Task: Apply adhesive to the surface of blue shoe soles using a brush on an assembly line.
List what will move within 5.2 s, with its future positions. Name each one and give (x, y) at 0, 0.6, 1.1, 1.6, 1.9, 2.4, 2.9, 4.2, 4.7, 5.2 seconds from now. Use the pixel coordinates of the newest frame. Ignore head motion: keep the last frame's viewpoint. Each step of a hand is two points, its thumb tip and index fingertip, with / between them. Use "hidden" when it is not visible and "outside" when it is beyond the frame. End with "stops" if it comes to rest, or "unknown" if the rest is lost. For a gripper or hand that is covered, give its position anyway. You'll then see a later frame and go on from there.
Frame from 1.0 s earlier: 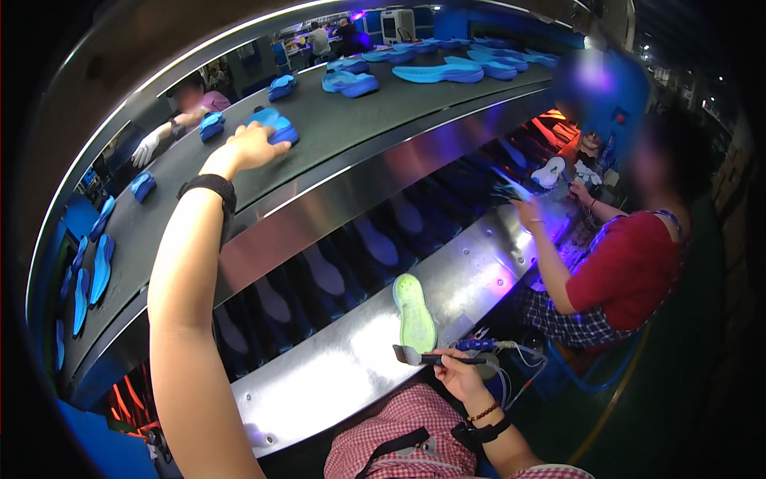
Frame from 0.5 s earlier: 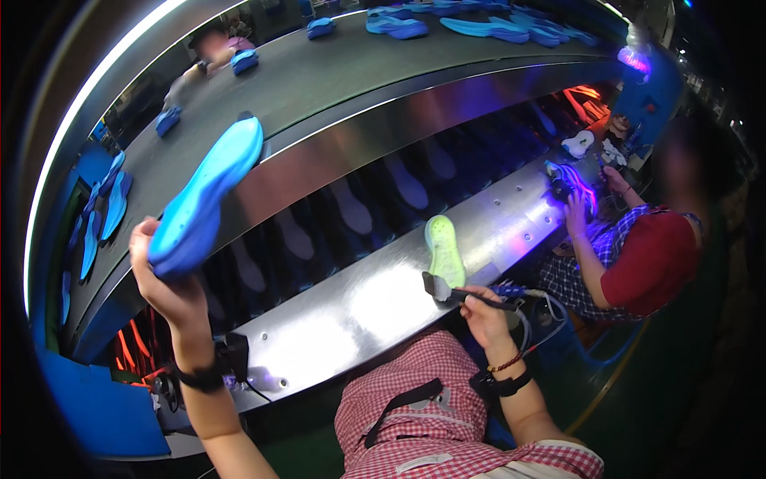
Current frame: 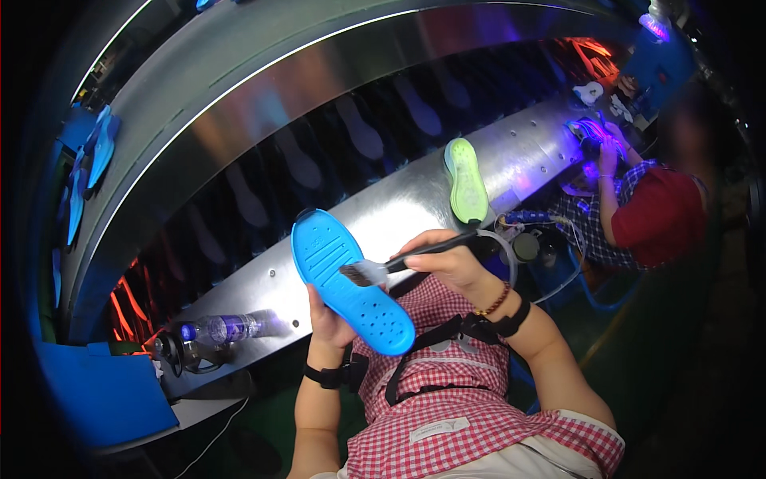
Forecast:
blue shoe sole: (351, 283) (365, 288) (357, 298) (335, 288) (305, 288) (278, 292) (363, 229) (331, 290) (329, 293) (311, 290)
black glue brush with hose: (409, 257) (370, 278) (386, 268) (416, 294) (412, 290) (423, 314) (422, 304) (423, 296) (425, 343) (413, 309)
left hand: (302, 283)/(356, 261) (310, 288)/(348, 258) (292, 293)/(345, 260) (272, 299)/(331, 251) (248, 310)/(292, 250) (218, 323)/(260, 249) (307, 284)/(346, 257) (286, 283)/(331, 254) (274, 295)/(313, 256) (246, 306)/(283, 250)
right hand: (410, 260)/(401, 248) (363, 281)/(355, 266) (378, 291)/(367, 275) (398, 311)/(383, 298) (404, 316)/(388, 301) (418, 325)/(402, 313) (419, 333)/(400, 319) (420, 312)/(409, 297) (414, 344)/(405, 334) (408, 325)/(395, 313)

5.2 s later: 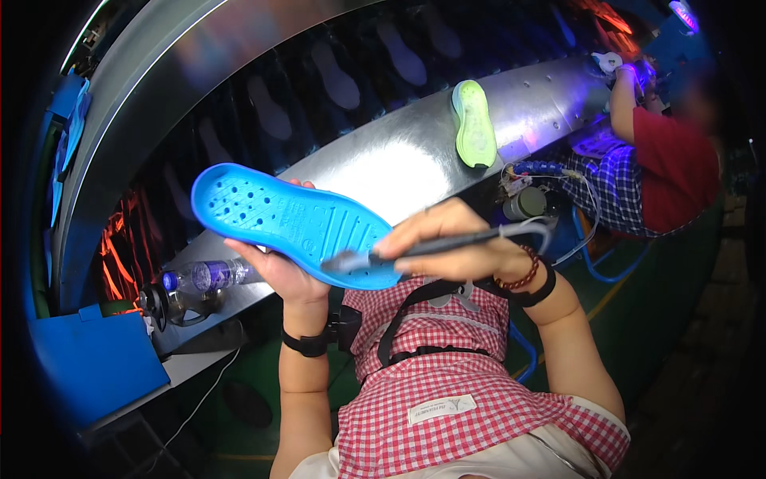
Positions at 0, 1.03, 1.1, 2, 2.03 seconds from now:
blue shoe sole: (297, 225) (292, 162) (290, 162) (388, 223) (388, 225)
black glue brush with hose: (412, 249) (405, 256) (403, 278) (446, 282) (443, 274)
left hand: (224, 245)/(266, 180) (248, 232)/(298, 180) (246, 231)/(296, 178) (329, 222)/(361, 217) (331, 223)/(362, 219)
right hand: (405, 268)/(391, 252) (397, 283)/(382, 265) (395, 287)/(378, 270) (439, 297)/(419, 293) (438, 292)/(418, 288)

